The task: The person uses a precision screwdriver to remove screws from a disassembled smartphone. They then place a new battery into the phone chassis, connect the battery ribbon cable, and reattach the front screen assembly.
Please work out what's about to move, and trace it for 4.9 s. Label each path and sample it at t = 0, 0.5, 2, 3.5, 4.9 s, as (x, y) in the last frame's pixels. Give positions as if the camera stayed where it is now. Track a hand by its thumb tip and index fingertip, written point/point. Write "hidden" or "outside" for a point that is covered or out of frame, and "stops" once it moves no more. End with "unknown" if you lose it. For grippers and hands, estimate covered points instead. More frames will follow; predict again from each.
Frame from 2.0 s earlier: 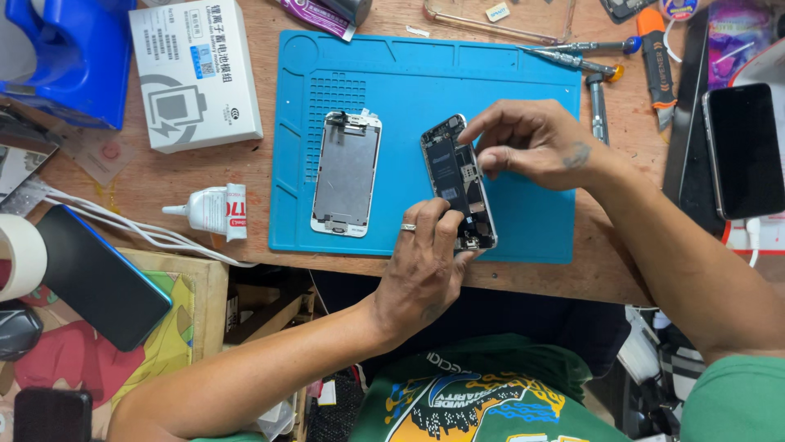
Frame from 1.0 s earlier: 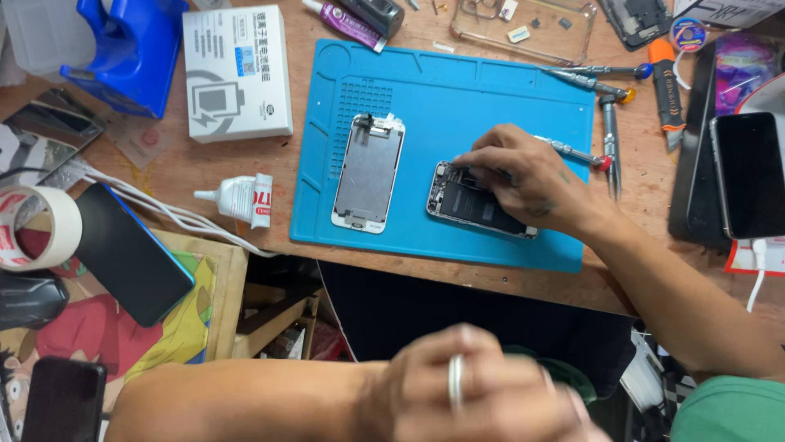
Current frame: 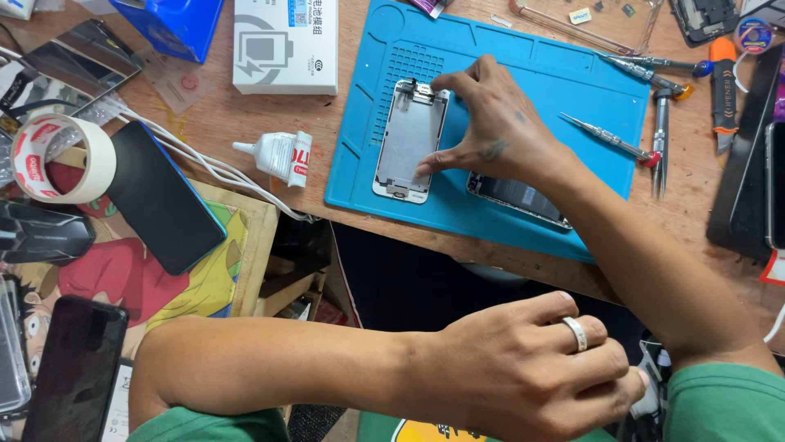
opened smartphone chassis with black battery: (518, 196) (518, 196) (518, 196) (517, 176) (508, 178)
white phone front screen assembly: (411, 141) (422, 145) (455, 147) (465, 118) (473, 133)
left hand: (606, 399)/(629, 374) (585, 373)/(606, 352) (504, 181)/(476, 83) (486, 190)/(465, 82) (490, 203)/(479, 94)
right hand: (421, 180)/(437, 86) (432, 163)/(455, 86) (495, 137)/(483, 116) (503, 189)/(499, 165) (504, 178)/(489, 162)

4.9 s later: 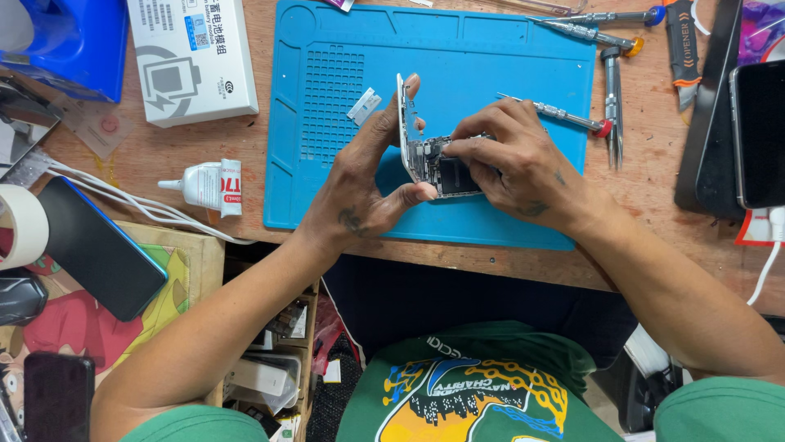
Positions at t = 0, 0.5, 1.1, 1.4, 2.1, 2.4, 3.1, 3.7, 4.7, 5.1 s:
opened smartphone chassis with black battery: (459, 172) (464, 174) (467, 174) (463, 174) hidden hidden hidden (478, 172) hidden hidden
white phone front screen assembly: (408, 131) (423, 133) (432, 135) (445, 148) (448, 154) (452, 152) (446, 150) (445, 155) (445, 154) (439, 159)
left hand: (441, 204)/(410, 85) (449, 210)/(421, 84) (457, 214)/(431, 91) (461, 223)/(442, 96) (460, 218)/(433, 113) (458, 217)/(430, 116) (460, 213)/(426, 111) (466, 211)/(441, 114) (460, 213)/(433, 112) (456, 218)/(428, 116)
right hand: (469, 165)/(446, 152) (469, 170)/(443, 154) (465, 170)/(448, 157) (464, 173)/(447, 153) (456, 186)/(449, 156) (447, 184)/(443, 153) (453, 181)/(448, 156) (483, 167)/(453, 154) (468, 181)/(452, 158) (460, 182)/(455, 164)

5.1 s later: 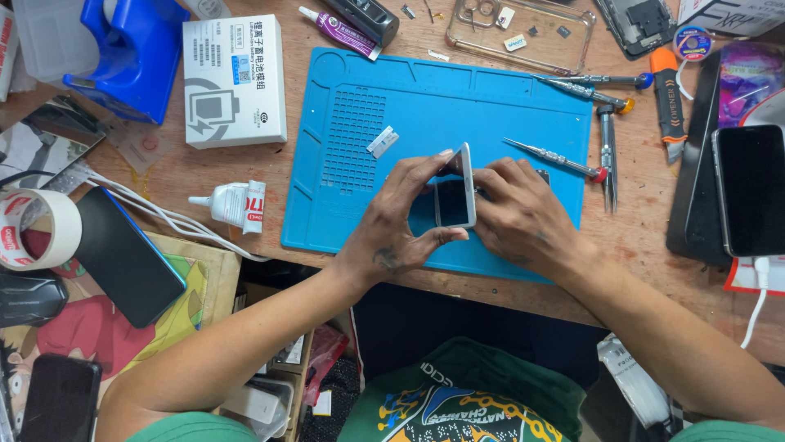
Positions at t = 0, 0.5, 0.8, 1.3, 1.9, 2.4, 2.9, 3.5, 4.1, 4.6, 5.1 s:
opened smartphone chassis with black battery: hidden (477, 205) (472, 205) (505, 191) (506, 193) (505, 194) (493, 199) (479, 205) (475, 207) (486, 202) (494, 197)
right hand: (472, 213)/(468, 197) (485, 202)/(462, 187) (484, 209)/(462, 189) (474, 212)/(465, 189) (473, 212)/(468, 196) (468, 215)/(471, 197) (475, 206)/(460, 186) (483, 201)/(459, 183) (475, 205)/(459, 188) (472, 208)/(459, 187) (468, 214)/(460, 187)

